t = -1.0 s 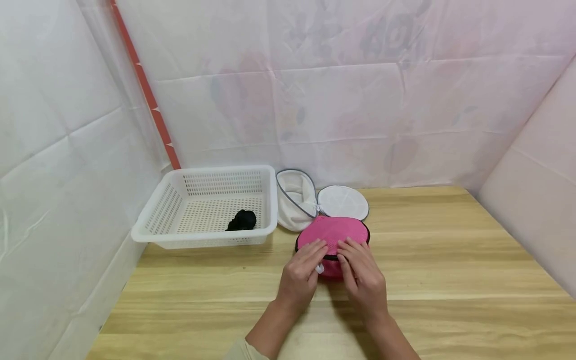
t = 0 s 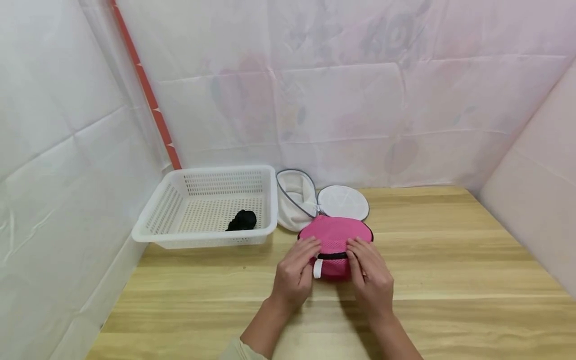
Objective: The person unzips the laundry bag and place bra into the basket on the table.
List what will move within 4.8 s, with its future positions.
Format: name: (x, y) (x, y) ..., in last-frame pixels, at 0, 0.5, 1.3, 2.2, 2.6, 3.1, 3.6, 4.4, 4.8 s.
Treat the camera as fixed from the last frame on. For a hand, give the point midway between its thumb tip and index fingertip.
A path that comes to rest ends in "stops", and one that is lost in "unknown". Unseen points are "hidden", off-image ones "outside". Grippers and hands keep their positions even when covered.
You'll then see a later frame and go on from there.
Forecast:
left hand: (326, 256) (348, 259) (334, 255) (342, 258) (343, 257) (343, 258) (339, 257) (334, 251) (339, 254)
right hand: (356, 254) (349, 259) (349, 257) (348, 257) (344, 257) (344, 257) (346, 256) (350, 254) (351, 255)

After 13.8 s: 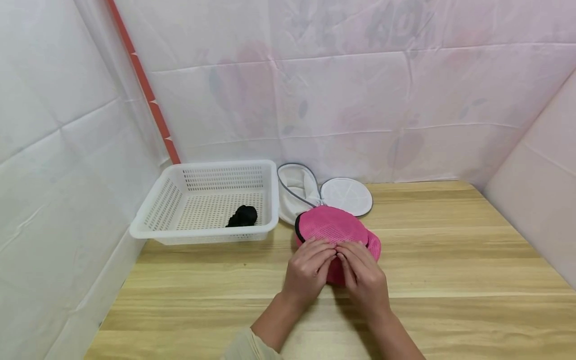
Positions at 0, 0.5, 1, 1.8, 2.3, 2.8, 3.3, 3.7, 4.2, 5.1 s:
right hand: (348, 256) (350, 254) (356, 252) (362, 250) (358, 250) (354, 252) (348, 256) (348, 255) (352, 254) (358, 251)

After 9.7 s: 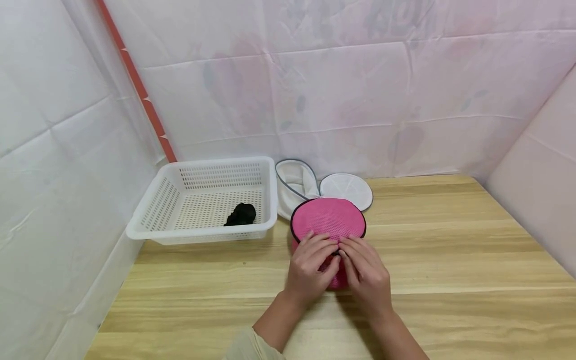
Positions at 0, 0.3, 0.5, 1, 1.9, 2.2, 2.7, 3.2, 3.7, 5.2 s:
left hand: (348, 254) (347, 253) (347, 253) (346, 251) (341, 248) (340, 247) (342, 248) (350, 253) (348, 253) (338, 245)

